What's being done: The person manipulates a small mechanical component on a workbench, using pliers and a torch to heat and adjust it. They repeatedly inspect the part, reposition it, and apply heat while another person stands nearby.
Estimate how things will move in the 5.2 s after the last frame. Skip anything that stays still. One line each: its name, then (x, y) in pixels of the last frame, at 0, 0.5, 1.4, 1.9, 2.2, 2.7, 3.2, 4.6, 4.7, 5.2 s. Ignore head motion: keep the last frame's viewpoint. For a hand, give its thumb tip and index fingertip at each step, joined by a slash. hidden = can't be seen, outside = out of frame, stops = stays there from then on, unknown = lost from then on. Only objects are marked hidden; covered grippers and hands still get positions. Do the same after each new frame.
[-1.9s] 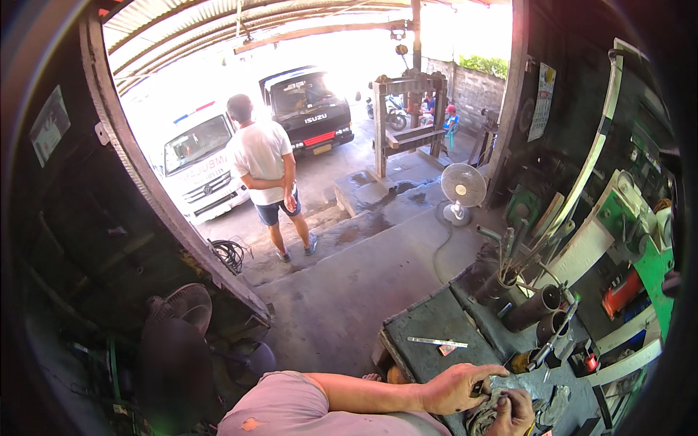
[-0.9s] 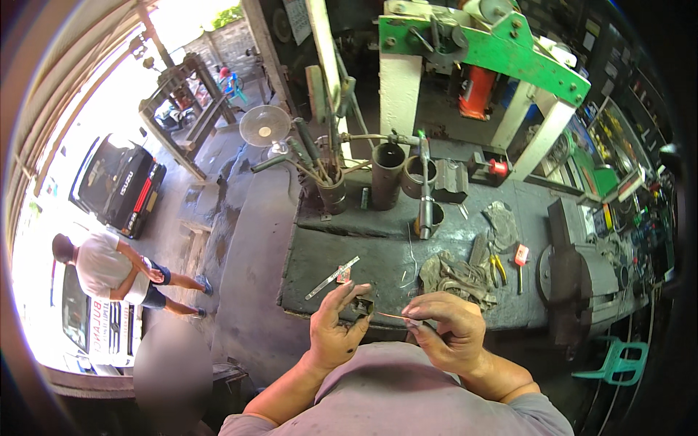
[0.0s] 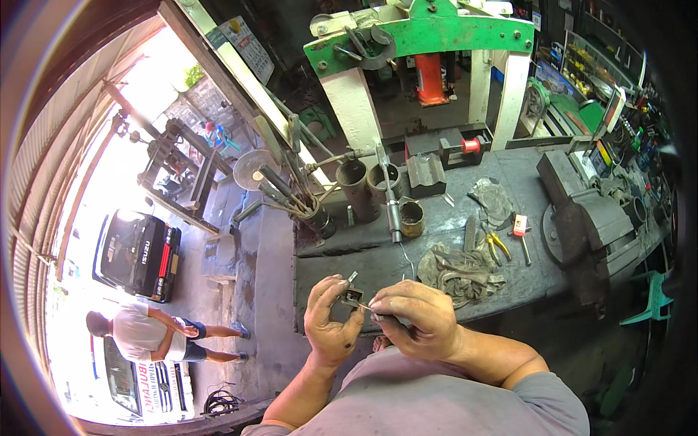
small dark metal bracket component: (351, 298) (355, 299) (358, 299) (357, 301) (358, 301) (357, 303) (357, 304) (366, 307) (367, 310) (373, 310)
left hand: (363, 306)/(345, 284) (366, 306)/(348, 286) (362, 311)/(350, 287) (363, 311)/(351, 288) (363, 312)/(350, 288) (362, 314)/(350, 290) (361, 316)/(350, 291) (371, 316)/(358, 292) (373, 317)/(360, 296) (378, 321)/(369, 297)

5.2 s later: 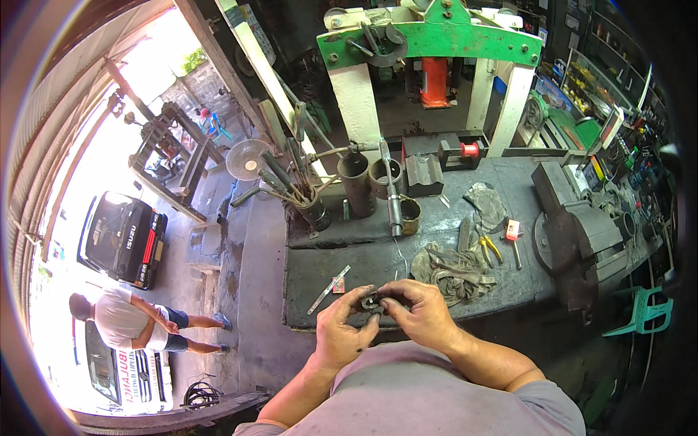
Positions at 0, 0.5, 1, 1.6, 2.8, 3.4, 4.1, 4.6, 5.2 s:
small dark metal bracket component: (372, 302) (376, 309) (381, 306) (383, 308) (389, 312) stops
left hand: (375, 314)/(368, 289) (373, 322)/(368, 296) (381, 321)/(374, 292) (381, 322)/(378, 295) (384, 323)/(384, 300) (384, 323)/(375, 304) stops
right hand: (383, 303)/(380, 292) (394, 311)/(385, 301) (393, 302)/(392, 294) (397, 308)/(394, 297) (402, 322)/(397, 301) (400, 311)/(400, 303) stops

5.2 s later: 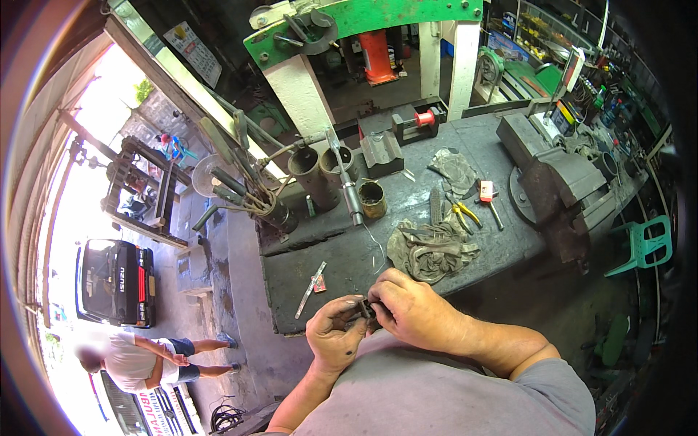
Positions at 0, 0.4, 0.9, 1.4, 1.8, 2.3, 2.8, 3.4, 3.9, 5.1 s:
small dark metal bracket component: (368, 310) (367, 311) (365, 311) (367, 314) (369, 314) (372, 316) (369, 313) (366, 316) (345, 306) (353, 306)
right hand: (375, 308)/(372, 294) (374, 310)/(374, 301) (376, 310)/(374, 300) (379, 315)/(378, 308) (379, 315)/(376, 307) (381, 316)/(380, 308) (383, 313)/(372, 304) (378, 319)/(368, 307) (364, 328)/(373, 320) (374, 327)/(386, 325)

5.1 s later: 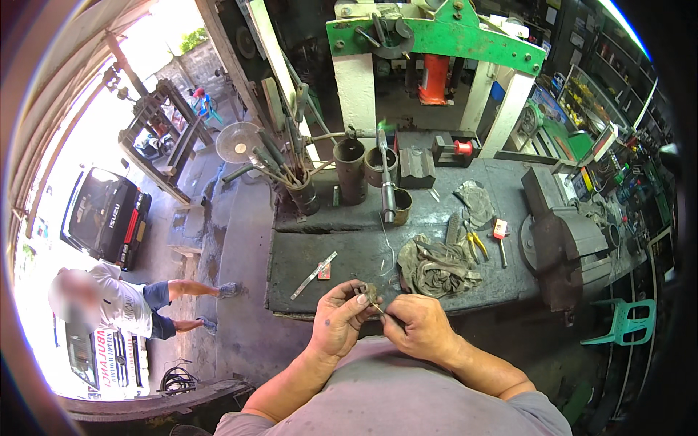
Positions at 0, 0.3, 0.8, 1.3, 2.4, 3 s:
small dark metal bracket component: (369, 294) (376, 301) (385, 309) (386, 299) stops
left hand: (362, 298)/(365, 286) (376, 313)/(372, 294) (387, 326)/(372, 291) (383, 313)/(379, 288) (384, 314)/(381, 296) (380, 315)/(381, 303)
right hand: (384, 318)/(396, 320) (395, 307)/(398, 300) (399, 310)/(397, 302) (397, 301)/(397, 295) (394, 304)/(396, 295) (388, 305)/(388, 296)

